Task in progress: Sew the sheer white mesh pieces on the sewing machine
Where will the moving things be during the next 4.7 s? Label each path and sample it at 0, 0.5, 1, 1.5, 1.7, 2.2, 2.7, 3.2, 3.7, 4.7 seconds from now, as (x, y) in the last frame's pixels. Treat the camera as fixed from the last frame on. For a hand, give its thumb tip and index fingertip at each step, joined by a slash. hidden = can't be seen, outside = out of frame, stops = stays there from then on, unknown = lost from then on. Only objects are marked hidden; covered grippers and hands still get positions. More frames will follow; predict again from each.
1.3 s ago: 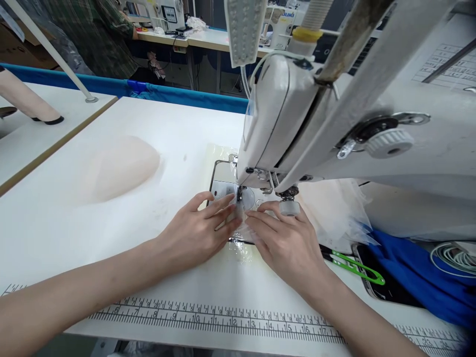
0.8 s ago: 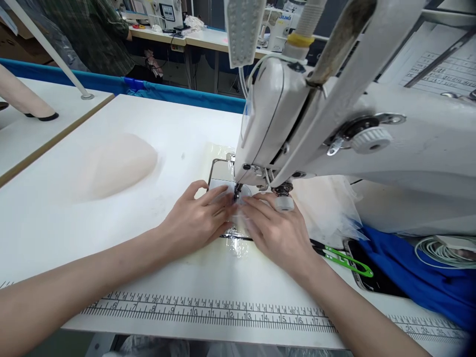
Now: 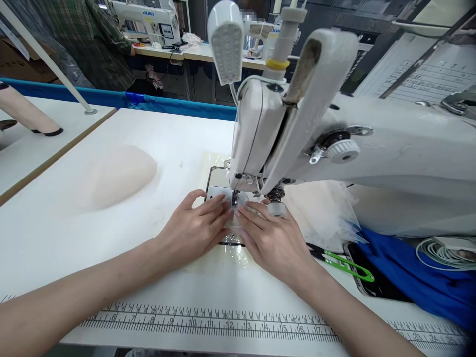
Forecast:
left hand: (230, 224)/(235, 211) (231, 221)/(234, 208) (226, 218)/(225, 208) (215, 202)/(211, 198) (229, 227)/(237, 214) (234, 236)/(236, 212) (234, 235)/(236, 211) (229, 235)/(234, 217) (225, 231)/(232, 219) (221, 224)/(232, 216)
right hand: (241, 225)/(237, 215) (243, 222)/(239, 209) (248, 215)/(249, 216) (265, 226)/(242, 223) (256, 230)/(237, 225) (264, 227)/(240, 220) (263, 227)/(241, 219) (253, 225)/(237, 217) (246, 225)/(238, 227) (247, 223)/(237, 218)

